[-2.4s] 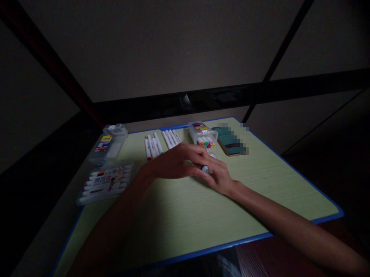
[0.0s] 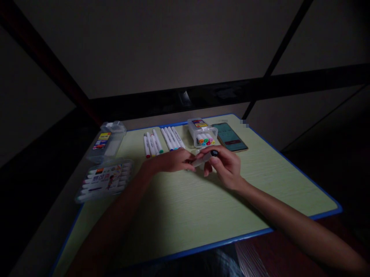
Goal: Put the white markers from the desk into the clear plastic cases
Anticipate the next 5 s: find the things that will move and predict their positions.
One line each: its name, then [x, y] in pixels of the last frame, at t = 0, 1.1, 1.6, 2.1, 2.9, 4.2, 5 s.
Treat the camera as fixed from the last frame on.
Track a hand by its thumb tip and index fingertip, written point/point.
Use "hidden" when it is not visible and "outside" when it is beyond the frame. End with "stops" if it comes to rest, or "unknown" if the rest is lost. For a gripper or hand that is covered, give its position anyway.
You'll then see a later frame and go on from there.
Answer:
white marker with black ends: [204, 158] [207, 154] [205, 155] [208, 158] [234, 135] [211, 141] [207, 140]
left hand: [195, 169]/[194, 171] [202, 172]/[206, 159] [200, 176]/[197, 171] unknown
right hand: [210, 159]/[202, 155] [219, 134]/[214, 133] [210, 148]/[206, 136] [209, 159]/[205, 152] [237, 136]/[236, 129] [208, 144]/[206, 137] [207, 145]/[207, 140]

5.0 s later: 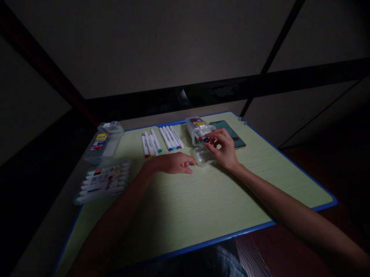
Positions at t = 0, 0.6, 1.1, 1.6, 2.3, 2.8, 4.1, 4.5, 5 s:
clear plastic case filled with markers: [198, 131] [198, 131] [198, 131] [198, 131] [198, 131] [202, 133] [201, 137] [203, 140] [202, 141]
left hand: [191, 173]/[195, 168] [192, 172]/[195, 168] [191, 172]/[195, 168] [191, 172]/[194, 168] [198, 167]/[201, 161] [200, 168]/[199, 161] [198, 160]/[196, 149] [199, 161]/[196, 153] [196, 157]/[191, 144]
right hand: [205, 143]/[204, 138] [207, 140]/[203, 132] [204, 139]/[199, 133] [203, 139]/[201, 133] [212, 148]/[214, 150] [221, 165]/[219, 163] [215, 159]/[214, 153] [215, 159]/[215, 150] [214, 158]/[215, 140]

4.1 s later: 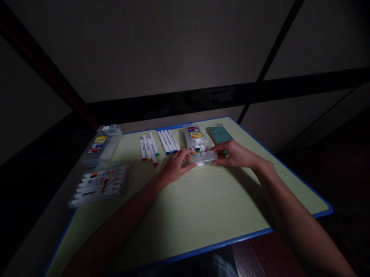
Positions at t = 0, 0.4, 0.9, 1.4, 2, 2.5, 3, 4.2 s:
left hand: [195, 165]/[193, 154] [195, 166]/[194, 157] [193, 161]/[188, 148] [194, 159]/[192, 150] stops
right hand: [212, 164]/[211, 158] [212, 164]/[212, 155] [211, 163]/[212, 145] [210, 159]/[211, 148] [209, 157]/[212, 149] [207, 159]/[207, 146] [203, 161]/[200, 144] [203, 160]/[198, 152]

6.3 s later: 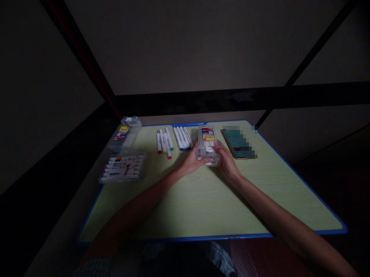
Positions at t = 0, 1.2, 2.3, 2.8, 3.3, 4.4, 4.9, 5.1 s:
clear plastic case filled with markers: [208, 145] [144, 136] [144, 132] [144, 133] [144, 133] [132, 135] stops
empty clear plastic marker case: [124, 135] [124, 135] [124, 135] [126, 132] [126, 132] [113, 110] [115, 111] [117, 112]
left hand: [212, 159]/[207, 142] [146, 148]/[145, 140] [144, 144]/[142, 137] [127, 140]/[122, 131] [131, 143]/[121, 134] [119, 124]/[104, 106] [119, 125]/[104, 107] [121, 126]/[106, 108]
right hand: [213, 147]/[209, 139] [146, 133]/[147, 130] [145, 130]/[148, 128] [146, 131]/[150, 128] [147, 133]/[148, 130] [133, 134]/[138, 131] [124, 134]/[129, 131] [123, 135]/[128, 132]

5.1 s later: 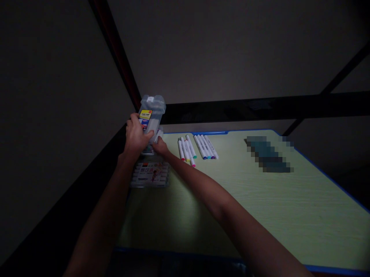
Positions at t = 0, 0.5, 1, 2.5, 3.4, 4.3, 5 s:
empty clear plastic marker case: [149, 120] [167, 122] [210, 125] [226, 148] [238, 164] [242, 165] [243, 165]
left hand: [151, 133]/[141, 117] [169, 135]/[158, 114] [204, 143]/[198, 121] [220, 169]/[209, 152] [230, 189]/[225, 162] [231, 192]/[228, 164] [231, 193]/[230, 165]
right hand: [149, 141]/[153, 138] [172, 137]/[169, 133] [207, 144]/[207, 136] [229, 163]/[223, 152] [245, 155]/[254, 132] [252, 150]/[247, 139] [254, 150]/[250, 140]

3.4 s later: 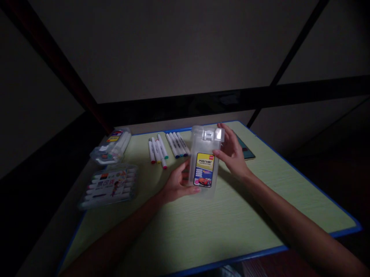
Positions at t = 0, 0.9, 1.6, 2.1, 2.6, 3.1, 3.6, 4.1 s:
right hand: [212, 151]/[219, 126] [218, 145]/[213, 134] [219, 145]/[215, 135] [218, 145]/[217, 134] [219, 146]/[213, 132] [219, 145]/[218, 135] stops

